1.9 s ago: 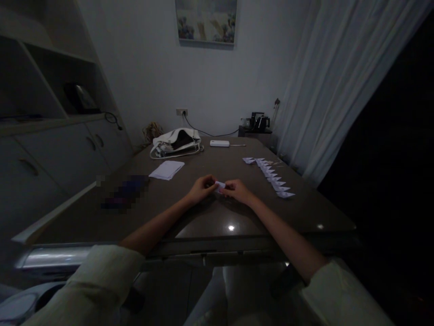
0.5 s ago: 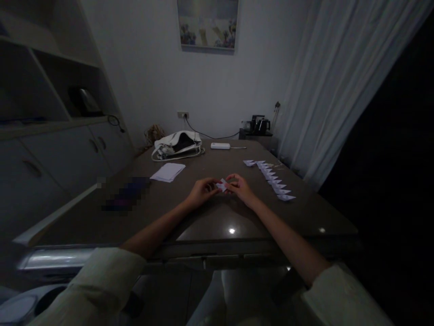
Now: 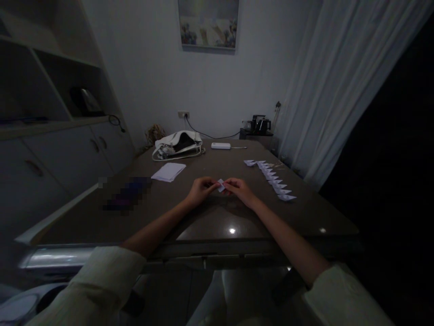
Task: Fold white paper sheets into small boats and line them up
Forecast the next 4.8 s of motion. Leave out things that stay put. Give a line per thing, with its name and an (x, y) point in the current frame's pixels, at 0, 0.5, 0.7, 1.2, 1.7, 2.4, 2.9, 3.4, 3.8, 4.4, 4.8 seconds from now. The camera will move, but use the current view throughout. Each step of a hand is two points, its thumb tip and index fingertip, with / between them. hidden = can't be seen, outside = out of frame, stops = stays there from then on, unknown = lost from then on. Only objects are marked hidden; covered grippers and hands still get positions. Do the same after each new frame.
right hand: (223, 186)/(222, 185) (222, 187)/(223, 188) (222, 188)/(224, 187) (221, 188)/(224, 189) (222, 187)/(226, 187) (221, 189)/(226, 184) (223, 184)/(223, 191) (222, 187)/(225, 193) (222, 186)/(224, 192) (219, 189)/(221, 195) (216, 186)/(221, 192)

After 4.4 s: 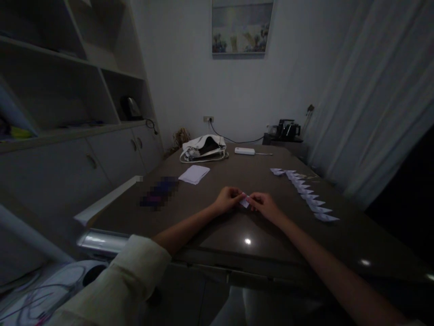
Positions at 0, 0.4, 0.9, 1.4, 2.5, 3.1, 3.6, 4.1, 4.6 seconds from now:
small folded white paper: (245, 201) (244, 197) (241, 194) (240, 190) (240, 189) (241, 190) (241, 190) (236, 183) (239, 186)
left hand: (248, 195)/(245, 200) (245, 194)/(244, 187) (241, 190)/(242, 191) (240, 191)/(242, 186) (240, 190)/(244, 190) (241, 190)/(241, 198) (241, 189)/(239, 199) (238, 184)/(240, 191) (241, 186)/(239, 195)
right hand: (246, 198)/(248, 205) (244, 194)/(247, 201) (240, 190)/(243, 198) (240, 191)/(241, 187) (242, 187)/(241, 186) (243, 187)/(242, 188) (243, 186)/(242, 188) (242, 186)/(242, 190) (240, 190)/(239, 195)

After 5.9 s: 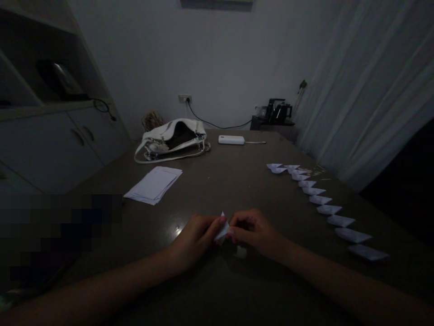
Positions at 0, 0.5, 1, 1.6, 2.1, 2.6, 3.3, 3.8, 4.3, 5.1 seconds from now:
small folded white paper: (223, 229) (226, 220) (224, 224) (223, 226) (224, 245) (227, 221) (225, 222) (226, 221) (226, 220) (228, 224)
left hand: (225, 219)/(220, 244) (225, 217)/(217, 242) (226, 219)/(220, 248) (225, 218)/(222, 245) (229, 227)/(217, 254) (227, 223)/(222, 237) (229, 221)/(231, 216) (230, 226)/(235, 217) (228, 225)/(233, 224) (229, 225)/(235, 226)
right hand: (227, 231)/(231, 238) (230, 222)/(235, 230) (228, 228)/(233, 236) (226, 233)/(230, 241) (227, 249)/(237, 251) (229, 218)/(233, 225) (228, 219)/(232, 221) (227, 220)/(223, 216) (226, 219)/(223, 218) (229, 222)/(228, 216)

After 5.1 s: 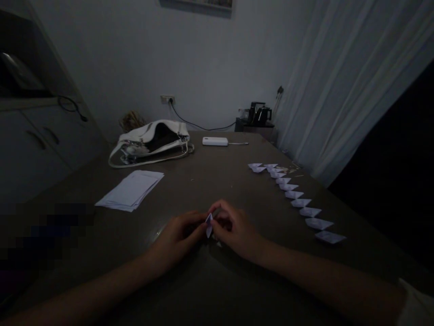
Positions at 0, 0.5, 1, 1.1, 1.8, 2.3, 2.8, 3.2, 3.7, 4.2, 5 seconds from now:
small folded white paper: (209, 225) (212, 222) (211, 225) (211, 225) (204, 220) (204, 222) (208, 222) (207, 220) (207, 235) (206, 228) (205, 222)
left hand: (210, 225)/(216, 226) (210, 229)/(212, 220) (211, 229)/(212, 228) (211, 228)/(211, 228) (212, 222)/(207, 229) (206, 215)/(203, 227) (209, 219)/(206, 232) (208, 219)/(205, 231) (210, 227)/(206, 234) (209, 222)/(204, 229) (208, 219)/(204, 232)
right hand: (210, 223)/(209, 217) (211, 221)/(212, 214) (209, 226)/(215, 219) (208, 225)/(215, 220) (207, 221)/(209, 224) (207, 221)/(209, 228) (209, 219)/(213, 227) (205, 228)/(206, 233) (204, 243)/(210, 250) (207, 224)/(212, 239) (206, 228)/(206, 238)

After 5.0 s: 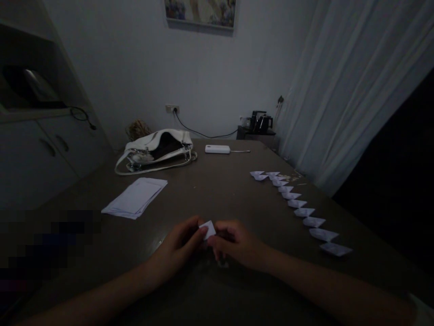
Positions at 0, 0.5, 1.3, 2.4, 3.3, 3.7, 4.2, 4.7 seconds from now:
small folded white paper: (208, 230) (214, 233) (211, 238) (212, 239) (213, 226) (212, 232) (211, 233) (210, 235)
left hand: (211, 227)/(207, 241) (209, 239)/(219, 230) (213, 232)/(211, 235) (211, 231)/(209, 237) (204, 221)/(202, 226) (215, 242)/(213, 228) (214, 242)/(212, 236) (217, 245)/(213, 238)
right hand: (208, 237)/(209, 246) (214, 234)/(219, 244) (211, 232)/(213, 232) (212, 233)/(212, 234) (223, 218)/(224, 221) (220, 224)/(222, 227) (220, 224)/(223, 228) (220, 223)/(219, 226)

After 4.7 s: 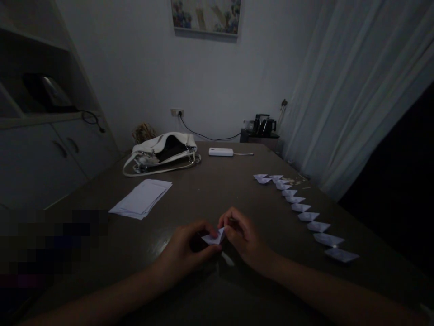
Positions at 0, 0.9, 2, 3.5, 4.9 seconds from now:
small folded white paper: (214, 237) (214, 232) (215, 234) (218, 247) (217, 235)
left hand: (221, 247)/(217, 240) (217, 233)/(213, 234) (218, 235)/(210, 247) (223, 250)/(220, 266) (219, 236)/(214, 253)
right hand: (224, 226)/(223, 228) (214, 235)/(215, 232) (214, 234)/(217, 248) (212, 248)/(219, 264) (217, 230)/(222, 244)

